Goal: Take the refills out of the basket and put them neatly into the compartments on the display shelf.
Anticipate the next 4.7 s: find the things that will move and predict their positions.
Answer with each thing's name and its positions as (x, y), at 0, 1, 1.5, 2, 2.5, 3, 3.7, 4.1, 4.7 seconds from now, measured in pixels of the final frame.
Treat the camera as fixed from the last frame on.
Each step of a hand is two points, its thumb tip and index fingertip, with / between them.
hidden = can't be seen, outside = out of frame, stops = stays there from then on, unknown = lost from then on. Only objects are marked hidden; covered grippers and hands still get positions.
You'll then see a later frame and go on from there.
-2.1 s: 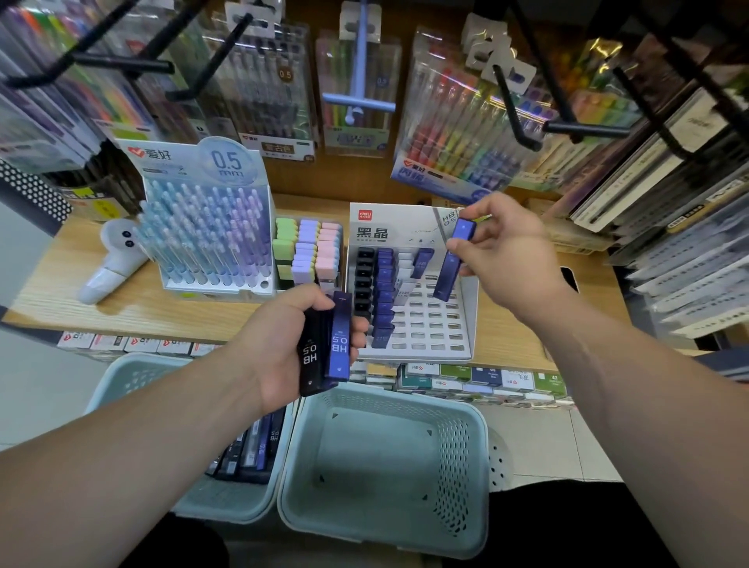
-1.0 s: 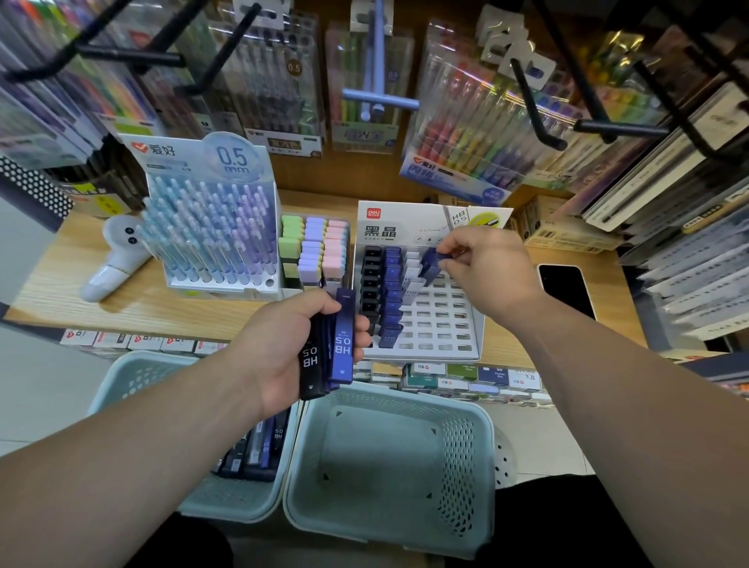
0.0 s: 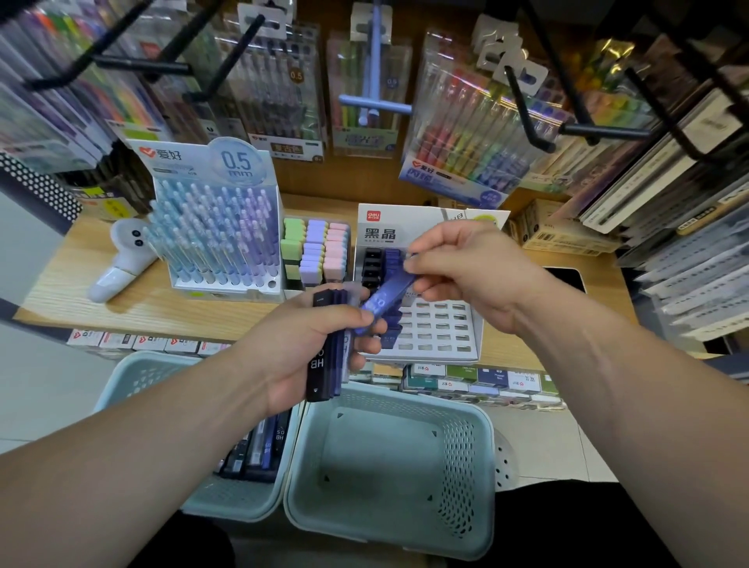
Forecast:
blue pencil lead case: (385, 297) (447, 282) (436, 281) (433, 279) (431, 283) hidden hidden hidden hidden
translucent white pencil lead case: hidden (344, 326) (344, 326) (343, 328) (343, 328) (366, 332) (381, 310) (388, 336) (427, 284)
left hand: (374, 319)/(376, 296) (345, 308)/(364, 302) (347, 307)/(364, 303) (348, 309)/(362, 301) (347, 313)/(363, 303) (370, 319)/(392, 316) (367, 317)/(378, 314) (368, 299)/(362, 306) (343, 316)/(355, 307)
right hand: (404, 270)/(410, 257) (446, 254)/(452, 255) (452, 265)/(450, 260) (441, 267)/(437, 261) (443, 267)/(435, 264) (367, 291)/(375, 300) (401, 281)/(400, 272) (407, 355)/(352, 287) (440, 258)/(438, 260)

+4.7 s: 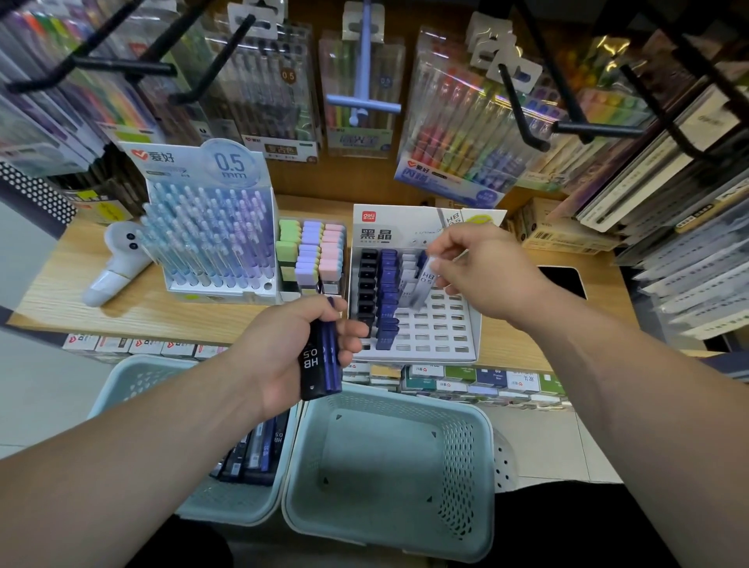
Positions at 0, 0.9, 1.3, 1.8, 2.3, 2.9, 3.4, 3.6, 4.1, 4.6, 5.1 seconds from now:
translucent white pencil lead case: (424, 285) (406, 298) hidden hidden hidden hidden hidden hidden hidden hidden hidden
black pencil lead case: (312, 355) (320, 355) (326, 358) (330, 388) (361, 310) (375, 314) (370, 331) (366, 329) stops
blue pencil lead case: (328, 354) (334, 353) (340, 357) (329, 359) (317, 360) (296, 349) (293, 350) (294, 349) (288, 340) (293, 340) (329, 327)
blue pencil lead case: (336, 354) (346, 350) (350, 344) hidden hidden hidden (281, 367) (280, 367) (274, 364) (277, 355) (298, 335)
left hand: (339, 318)/(351, 308) (345, 310)/(364, 306) (363, 309)/(379, 315) (394, 367)/(395, 355) (358, 304)/(369, 293) (302, 328)/(326, 319) (305, 326)/(315, 315) (307, 326)/(315, 319) (304, 314)/(308, 318) (308, 322)/(308, 324) (331, 311)/(341, 309)
right hand: (436, 258)/(434, 261) (417, 286)/(410, 286) (380, 268)/(385, 273) (351, 335)/(359, 326) (386, 356)/(343, 279) (366, 297)/(366, 289) (368, 311)/(363, 305) (373, 317)/(363, 313) (373, 319)/(364, 315) (366, 325)/(356, 318) (339, 319)/(337, 301)

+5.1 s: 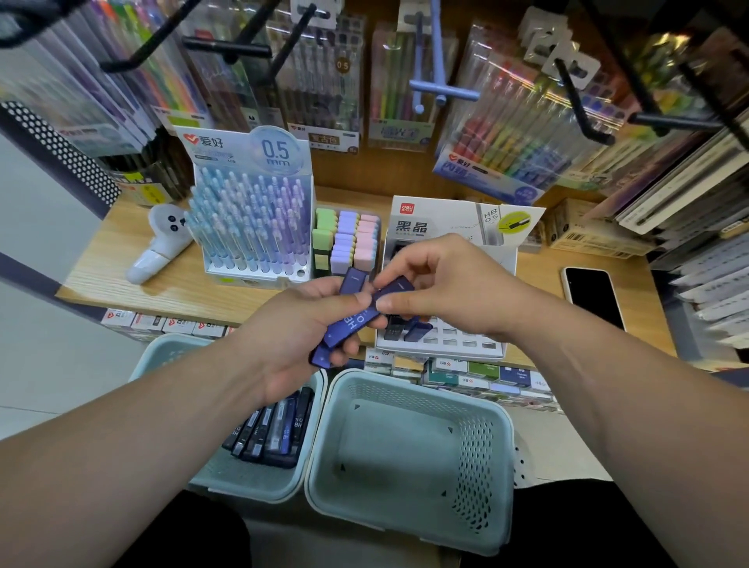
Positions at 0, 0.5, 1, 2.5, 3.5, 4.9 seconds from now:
blue pencil lead case: (367, 313) (411, 324) (479, 271) hidden (455, 283) (455, 283)
blue pencil lead case: (338, 319) (353, 310) (348, 297) (403, 304) (464, 294) (452, 295)
left hand: (371, 298)/(379, 296) (385, 287)/(388, 300) (353, 269)/(378, 283) (411, 307)/(395, 282) (343, 330)/(328, 324) (216, 392)/(198, 376)
right hand: (379, 305)/(377, 288) (418, 349)/(382, 274) (491, 262)/(496, 254) (418, 335)/(390, 265) (470, 283)/(472, 276) (314, 413)/(339, 430)

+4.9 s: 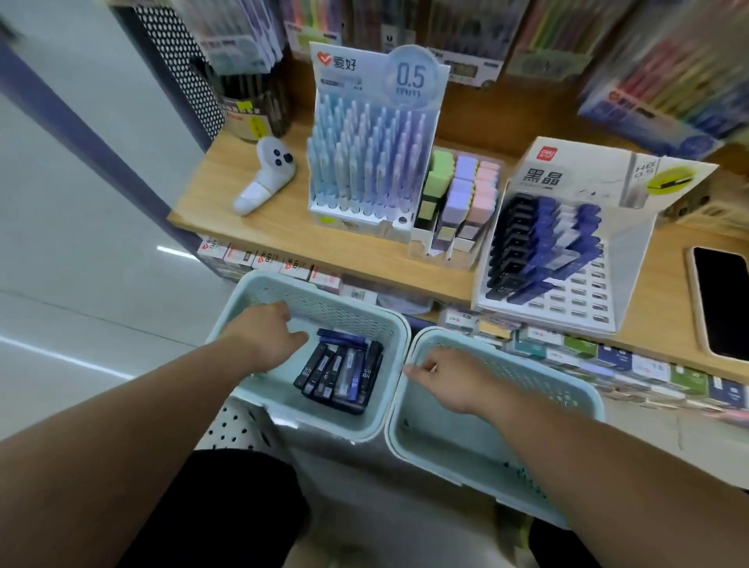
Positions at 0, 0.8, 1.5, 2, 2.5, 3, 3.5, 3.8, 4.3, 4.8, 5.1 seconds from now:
bunch of black and blue lead cases: (339, 372) (350, 373) (359, 372) (362, 374) (363, 374) (362, 373) (365, 370) (365, 367) (365, 365) (318, 341) (234, 305)
left hand: (307, 329)/(287, 313) (358, 367)/(321, 368) (372, 363)/(346, 372) (376, 369)/(359, 372) (377, 367)/(366, 363) (382, 370)/(370, 369) (380, 380)/(380, 374) (382, 372)/(379, 366) (383, 372)/(382, 362) (342, 360)/(338, 347) (257, 320)/(270, 309)
right hand: (404, 363)/(424, 384) (396, 359)/(417, 374) (395, 360)/(417, 375) (396, 360)/(416, 375) (397, 359)/(417, 374) (396, 358)/(417, 374) (397, 358)/(417, 375) (397, 358)/(417, 375) (397, 358)/(415, 374) (394, 354)/(418, 370) (345, 347)/(353, 350)

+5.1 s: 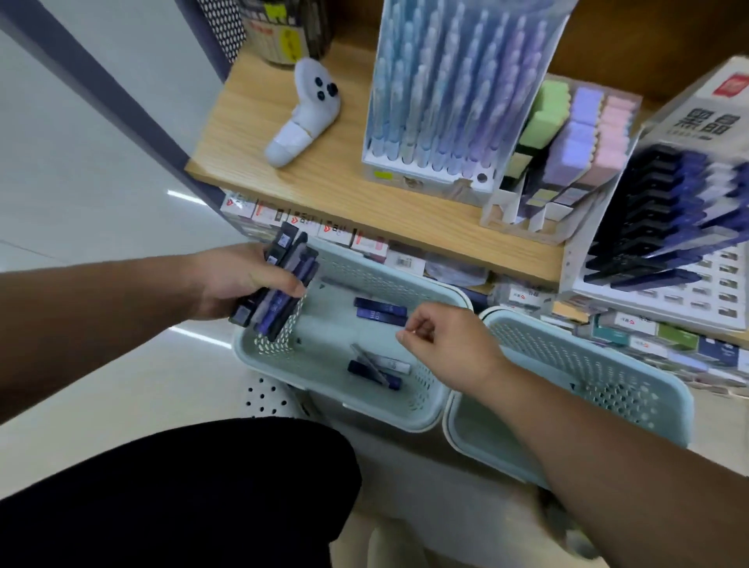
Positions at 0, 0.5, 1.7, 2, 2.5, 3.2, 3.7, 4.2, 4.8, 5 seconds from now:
bunch of black and blue lead cases: (276, 283) (230, 317) (224, 317) (225, 317) (229, 316) stops
bunch of blue and clear lead cases: (379, 345) (372, 347) (371, 348) (370, 350) (374, 362) (374, 362) (373, 361) (371, 363) stops
left hand: (306, 304)/(314, 284) (253, 313)/(257, 300) (253, 310)/(251, 295) (251, 310)/(253, 296) (255, 309)/(254, 300) (257, 312)/(256, 300) (257, 313)/(251, 300) stops
right hand: (400, 330)/(409, 332) (358, 326)/(359, 291) (369, 345)/(374, 314) (353, 353)/(370, 306) (371, 365)/(383, 332) (366, 363)/(381, 349) (366, 361)/(378, 356) (366, 370)/(374, 363) (365, 372)/(372, 364) (366, 375)/(369, 370)

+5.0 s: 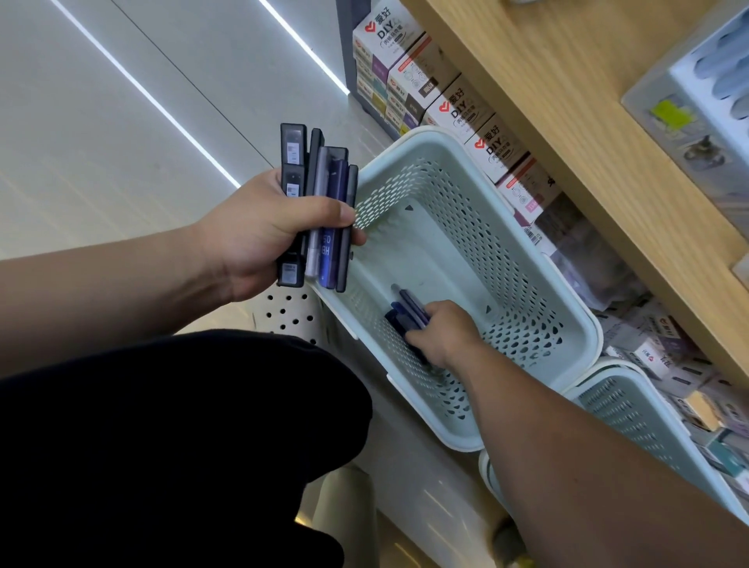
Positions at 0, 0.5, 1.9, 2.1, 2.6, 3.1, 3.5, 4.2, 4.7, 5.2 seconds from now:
bunch of black and blue lead cases: (317, 210) (318, 210) (310, 204) (311, 203) (311, 203) (333, 188) hidden hidden hidden outside
bunch of blue and clear lead cases: (408, 319) (408, 318) (386, 277) (380, 280) (384, 290) (445, 294) hidden hidden hidden hidden
left hand: (352, 217)/(350, 195) (360, 226)/(355, 197) (341, 209)/(350, 194) (343, 208)/(350, 191) (344, 207)/(351, 189) (382, 205)/(396, 174) unknown
right hand: (407, 334)/(412, 328) (399, 335)/(403, 328) (376, 276)/(378, 270) (356, 280)/(370, 282) (363, 291)/(374, 290) (411, 283)/(424, 284) unknown

